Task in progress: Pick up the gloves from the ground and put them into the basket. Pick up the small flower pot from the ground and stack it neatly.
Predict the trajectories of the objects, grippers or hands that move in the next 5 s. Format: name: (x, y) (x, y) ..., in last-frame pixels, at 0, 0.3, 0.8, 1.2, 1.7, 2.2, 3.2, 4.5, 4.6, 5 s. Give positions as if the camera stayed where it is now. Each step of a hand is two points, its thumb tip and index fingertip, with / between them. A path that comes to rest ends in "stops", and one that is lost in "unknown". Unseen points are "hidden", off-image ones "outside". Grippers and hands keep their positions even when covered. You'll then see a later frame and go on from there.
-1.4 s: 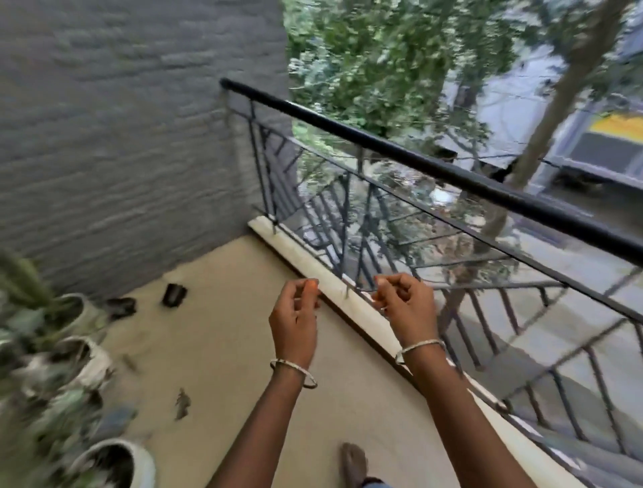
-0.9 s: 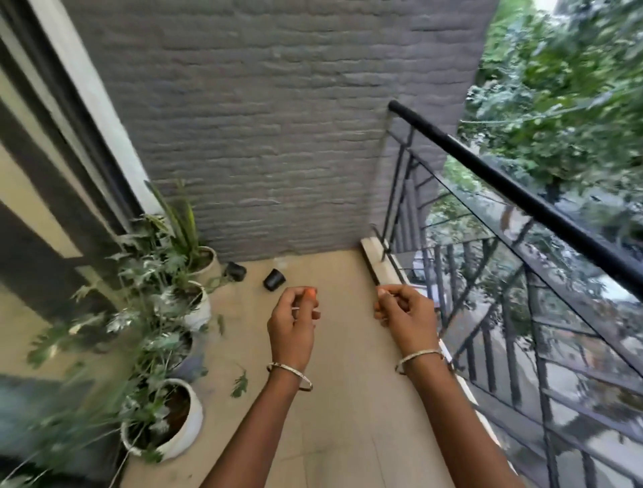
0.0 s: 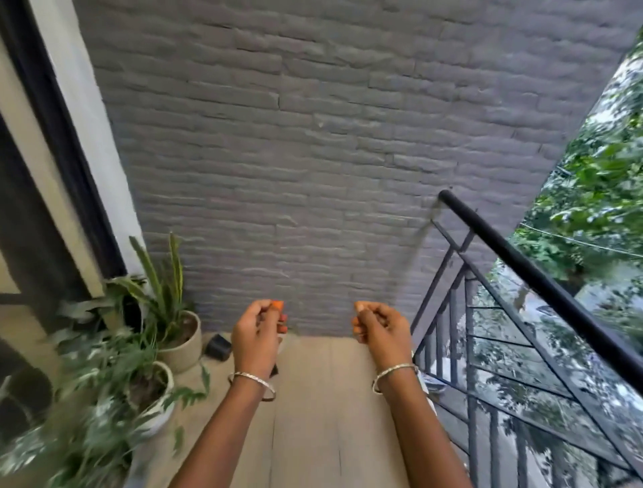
small black plastic flower pot: (273, 371) (273, 371) (273, 371) (273, 371) (273, 371) (273, 371) (240, 391) (226, 339) (224, 328) (205, 276)
small black plastic flower pot: (218, 348) (218, 348) (218, 348) (218, 348) (218, 348) (218, 348) (218, 348) (229, 287) (227, 273) (219, 225)
left hand: (275, 308)/(281, 310) (285, 268)/(289, 270) (258, 258)/(263, 256) (242, 277)/(247, 274) (230, 305)/(233, 304) (249, 357)/(253, 356) (222, 373)/(230, 378) (208, 315)/(214, 320) (207, 302)/(212, 307) (204, 246)/(203, 250)
right hand: (358, 308)/(356, 312) (343, 265)/(340, 265) (312, 242)/(311, 244) (286, 258)/(285, 260) (265, 291)/(264, 290) (267, 348)/(270, 351) (232, 341)/(232, 342) (232, 270)/(234, 278) (232, 255)/(232, 263) (231, 209)/(226, 222)

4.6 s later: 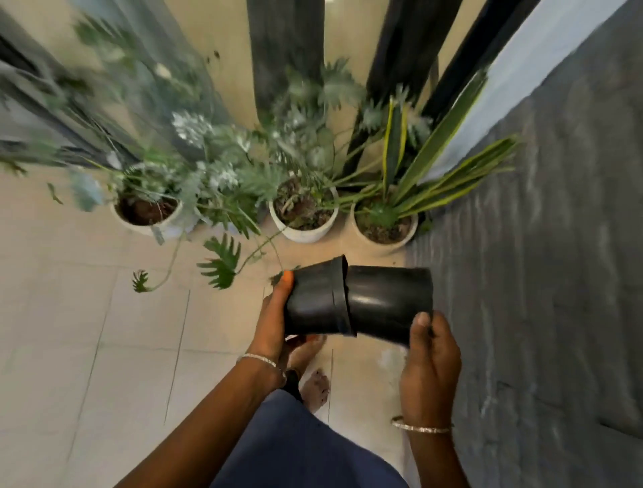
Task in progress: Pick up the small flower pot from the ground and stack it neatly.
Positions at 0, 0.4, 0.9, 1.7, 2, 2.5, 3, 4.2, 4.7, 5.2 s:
small black plastic flower pot: (318, 298) (266, 272) hidden outside outside outside outside outside outside outside
small black plastic flower pot: (390, 301) (316, 374) hidden hidden outside outside hidden outside outside outside
left hand: (291, 272)/(302, 280) (59, 274)/(192, 258) unknown

